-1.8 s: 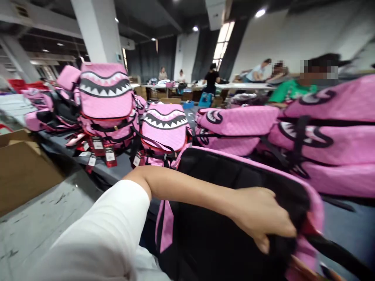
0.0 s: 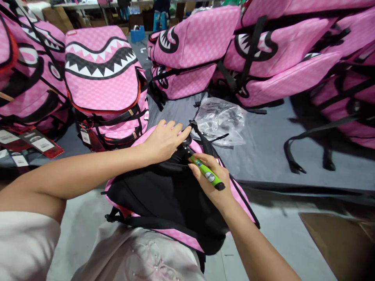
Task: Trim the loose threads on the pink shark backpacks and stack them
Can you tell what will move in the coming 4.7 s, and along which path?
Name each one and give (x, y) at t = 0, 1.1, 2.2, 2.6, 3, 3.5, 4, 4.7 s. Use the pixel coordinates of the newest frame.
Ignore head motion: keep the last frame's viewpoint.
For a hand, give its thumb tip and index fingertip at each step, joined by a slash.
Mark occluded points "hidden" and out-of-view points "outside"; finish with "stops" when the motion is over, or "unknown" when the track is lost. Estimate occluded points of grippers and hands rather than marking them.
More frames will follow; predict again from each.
pink shark backpack with black back panel: (176, 191) (174, 190) (173, 185) stops
green pen-shaped thread trimmer: (207, 173) (190, 152) (193, 161) stops
right hand: (192, 164)/(193, 157) (185, 155)/(189, 136) (187, 160)/(179, 158) (187, 161)/(178, 160) (187, 162)/(182, 159) stops

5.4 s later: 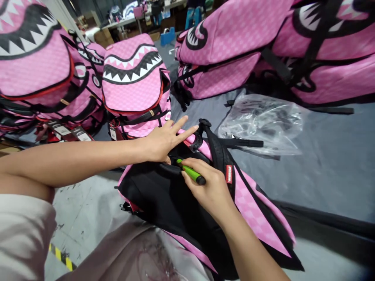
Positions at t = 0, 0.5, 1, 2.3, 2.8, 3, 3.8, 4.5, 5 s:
pink shark backpack with black back panel: (199, 203) (203, 206) (202, 204) (196, 199) (196, 199) (195, 197) (190, 194) stops
green pen-shaped thread trimmer: (191, 173) (192, 173) (185, 167) (186, 120) (198, 131) (212, 152) (182, 159) stops
left hand: (167, 162)/(197, 126) (164, 150)/(194, 130) (163, 152)/(193, 128) (164, 156)/(177, 125) (163, 147)/(180, 124) (163, 147)/(179, 122) (164, 149)/(176, 123) stops
right hand: (187, 171)/(180, 165) (185, 172)/(180, 164) (179, 165)/(177, 157) (172, 147)/(175, 121) (184, 143)/(187, 126) (210, 150)/(204, 140) (178, 159)/(174, 153) (178, 161)/(174, 153) (180, 164)/(170, 156)

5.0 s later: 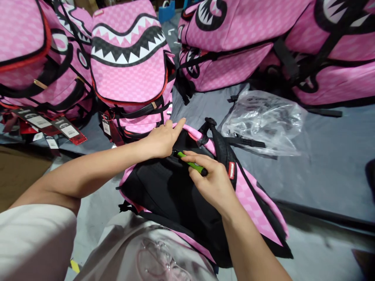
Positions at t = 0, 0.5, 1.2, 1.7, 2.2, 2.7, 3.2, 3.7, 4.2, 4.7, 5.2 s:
pink shark backpack with black back panel: (198, 197) (195, 196) (195, 193) (196, 191) (195, 193) (195, 193) (194, 196) (189, 193) (188, 190) (191, 192) (193, 197)
green pen-shaped thread trimmer: (193, 163) (192, 163) (192, 165) (190, 163) (187, 161) (187, 162) (189, 161) (329, 153) (290, 161) (274, 159) (264, 170)
left hand: (167, 146)/(182, 119) (168, 147)/(183, 119) (167, 146)/(183, 119) (168, 145)/(184, 119) (168, 145)/(184, 118) (168, 146)/(184, 118) (168, 145)/(183, 118) (168, 144)/(182, 118) (167, 143)/(182, 118) (168, 143)/(183, 119) (176, 141)/(183, 117)
right hand: (189, 167)/(178, 158) (189, 166)/(178, 157) (189, 166)/(178, 157) (188, 166)/(180, 155) (186, 164)/(178, 154) (188, 167)/(178, 157) (185, 165)/(176, 155) (302, 145)/(294, 132) (262, 134)/(267, 125) (237, 140)/(244, 138) (275, 136)/(273, 133)

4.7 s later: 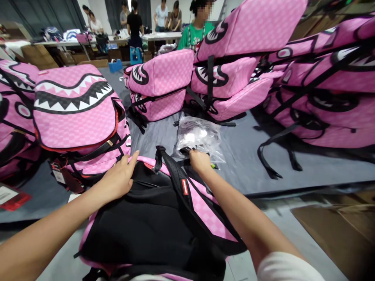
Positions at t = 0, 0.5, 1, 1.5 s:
pink shark backpack with black back panel: (157, 222) (158, 228) (145, 254) (153, 236)
green pen-shaped thread trimmer: (213, 165) (203, 179) (178, 214) hidden
small dark printed card: hidden (197, 154) (151, 184) hidden
left hand: (128, 177)/(137, 151) (134, 174)/(136, 151) (142, 188)/(143, 185) (125, 198)/(116, 170)
right hand: (187, 156)/(191, 153) (199, 153)/(199, 150) (158, 184)/(162, 188) (146, 188)/(146, 193)

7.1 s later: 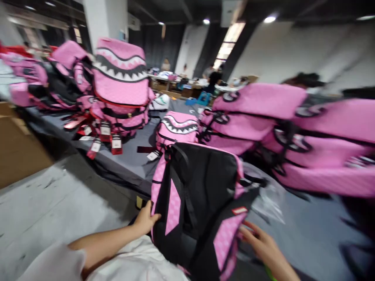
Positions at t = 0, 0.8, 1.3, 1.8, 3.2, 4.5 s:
pink shark backpack with black back panel: (199, 207) (196, 205) (205, 198) (213, 189) (208, 182) (207, 180)
green pen-shaped thread trimmer: (270, 272) (260, 271) (260, 249) (259, 223) (259, 218) (259, 219)
left hand: (162, 216)/(158, 204) (233, 204)/(235, 196) (232, 173)/(229, 167) (237, 228)/(233, 229) (233, 195)/(229, 197) (233, 200)/(229, 201)
right hand: (243, 223)/(239, 222) (230, 226)/(234, 215) (227, 228)/(231, 213) (252, 213)/(249, 207) (248, 206)/(243, 210) (248, 207)/(242, 210)

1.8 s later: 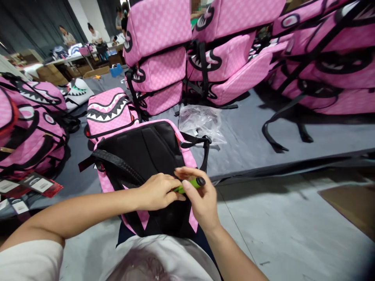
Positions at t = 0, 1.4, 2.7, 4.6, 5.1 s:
pink shark backpack with black back panel: (146, 176) (145, 166) (145, 165) (155, 200) (134, 200)
green pen-shaped thread trimmer: (190, 185) (199, 166) (200, 166) hidden hidden
left hand: (183, 195)/(182, 196) (171, 161)/(170, 165) (176, 165)/(173, 167) (172, 187)/(163, 177) (116, 180)/(107, 181)
right hand: (181, 179)/(179, 171) (187, 162)/(186, 167) (188, 162)/(187, 167) unknown

